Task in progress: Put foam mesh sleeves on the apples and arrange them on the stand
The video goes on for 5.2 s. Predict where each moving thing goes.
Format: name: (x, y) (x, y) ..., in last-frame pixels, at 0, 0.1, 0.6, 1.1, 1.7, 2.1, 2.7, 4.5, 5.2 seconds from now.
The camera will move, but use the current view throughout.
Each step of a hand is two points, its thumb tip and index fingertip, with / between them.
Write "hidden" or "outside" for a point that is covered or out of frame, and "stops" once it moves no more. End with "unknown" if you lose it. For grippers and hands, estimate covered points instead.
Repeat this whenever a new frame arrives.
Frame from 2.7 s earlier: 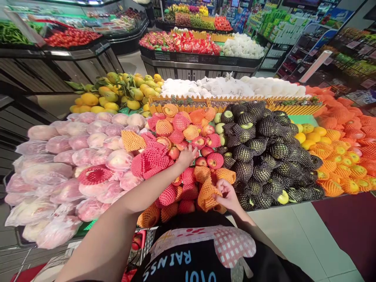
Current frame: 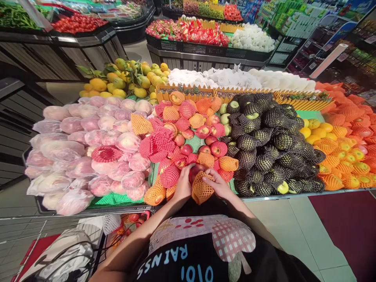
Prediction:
orange foam mesh sleeve: (201, 188) (201, 185) (205, 184) (204, 169) (213, 181) (197, 170) (195, 169) (197, 177) (193, 171)
left hand: (198, 181)/(195, 164) (196, 180)/(196, 164) (199, 177)/(198, 166) (192, 165)/(194, 159) (206, 176)/(205, 174) (190, 162)/(189, 164) (180, 164)/(182, 163) (185, 176)/(190, 168) (194, 175)/(194, 162)
right hand: (203, 178)/(206, 178) (202, 178)/(206, 177) (208, 174)/(209, 174) (210, 164)/(207, 161) (213, 175)/(209, 166) (204, 164)/(206, 167) (203, 165)/(205, 171) unknown

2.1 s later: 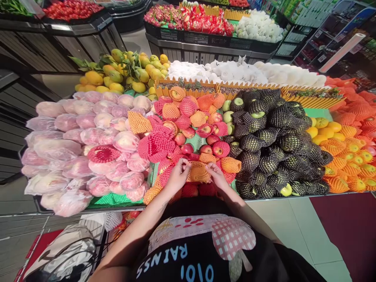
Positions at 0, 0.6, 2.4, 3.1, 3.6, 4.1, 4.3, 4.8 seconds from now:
orange foam mesh sleeve: (199, 172) (196, 171) (198, 181) (194, 175) (200, 176) (196, 177) (197, 176) (202, 182)
left hand: (190, 164)/(189, 166) (181, 165)/(183, 163) (186, 180)/(191, 171) (196, 180)/(195, 165) (198, 185)/(196, 169) (195, 184)/(193, 170) (192, 182)/(194, 173) (203, 191)/(199, 176)

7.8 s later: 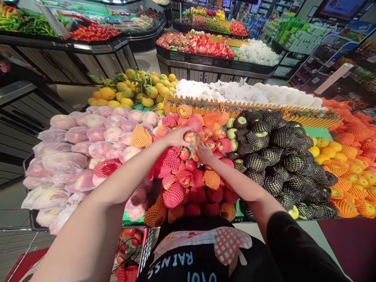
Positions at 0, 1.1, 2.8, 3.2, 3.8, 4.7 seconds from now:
red apple: hidden (214, 212) (212, 211) (212, 194) (209, 195) (210, 209)
red foam mesh sleeve: hidden (147, 170) (217, 228) (216, 209) (209, 192) (210, 205)
left hand: (192, 145)/(194, 134) (154, 173)/(146, 168) (214, 220)/(214, 218) (203, 202)/(204, 201) (201, 187)/(200, 190) unknown
right hand: (198, 165)/(192, 150) (217, 214)/(213, 201) (225, 226)/(210, 213) (226, 200)/(223, 199) (219, 188)/(218, 189) (224, 195)/(222, 194)

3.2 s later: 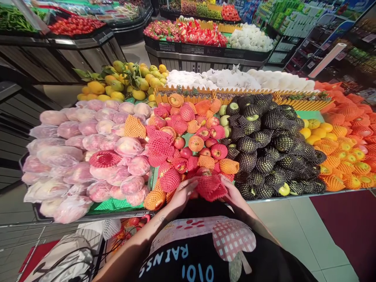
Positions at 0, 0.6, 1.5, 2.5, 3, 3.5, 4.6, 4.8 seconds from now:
red apple: (206, 175) (204, 178) (204, 187) (201, 190) (197, 188) (204, 184) (207, 188) (207, 191)
red foam mesh sleeve: (210, 188) (204, 176) (204, 185) (201, 189) (197, 187) (204, 185) (207, 188) (207, 191)
left hand: (197, 181)/(198, 182) (197, 171)/(195, 174) unknown
right hand: (219, 179)/(217, 179) (213, 171)/(213, 172) (217, 173)/(215, 175) (206, 173)/(207, 177) (207, 198)/(205, 195) (203, 206)/(204, 173) (207, 141)/(215, 138) (205, 145)/(216, 142)

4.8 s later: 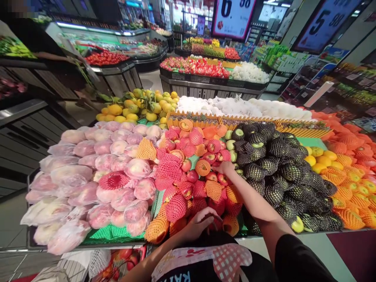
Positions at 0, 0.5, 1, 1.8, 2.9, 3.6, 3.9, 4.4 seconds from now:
red apple: (213, 222) (213, 222) (180, 193) (196, 187) stops
red foam mesh sleeve: (213, 222) (213, 221) (181, 191) (196, 184) stops
red apple: hidden hidden (217, 162) (223, 205) (207, 212) (215, 222) (212, 223) (202, 221)
orange foam mesh sleeve: (146, 150) (146, 150) (146, 150) (146, 146) (184, 204) (212, 245) (210, 246) (205, 225)
left hand: (214, 217)/(218, 218) (215, 220)/(216, 221) (174, 193)/(179, 196) (152, 162)/(148, 157) (179, 212)/(178, 210) (211, 238)/(213, 212) (209, 237)/(210, 208) (201, 221)/(200, 212)
right hand: (212, 168)/(221, 165) (212, 171)/(221, 167) (212, 168)/(222, 163) (225, 211)/(217, 201) (206, 228)/(205, 201) (211, 224)/(208, 212) (214, 219)/(207, 220) (210, 211)/(212, 220)

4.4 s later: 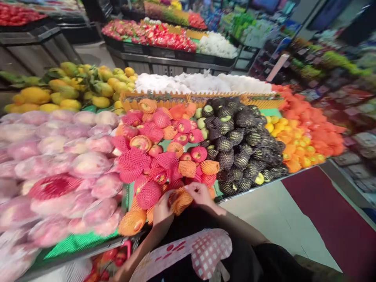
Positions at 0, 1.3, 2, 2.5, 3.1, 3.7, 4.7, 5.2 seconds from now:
red apple: (178, 199) (181, 195) (183, 203) (188, 201) (189, 215) (191, 216) (186, 200) (199, 143)
orange foam mesh sleeve: (181, 201) (182, 196) (184, 203) (188, 200) (188, 216) (191, 218) (185, 202) (198, 141)
left hand: (178, 199)/(176, 192) (172, 195)/(173, 201) (175, 192)/(176, 197) (180, 199)/(177, 200) (183, 204)/(188, 195) (187, 226)/(191, 199) (176, 194)/(186, 194) (179, 200)/(189, 195)
right hand: (183, 187)/(188, 195) (185, 183)/(187, 188) (189, 191)/(182, 193) (190, 186)/(183, 188) (190, 202)/(183, 202) (188, 203)/(189, 205) (183, 223)/(179, 188) (194, 144)/(202, 137)

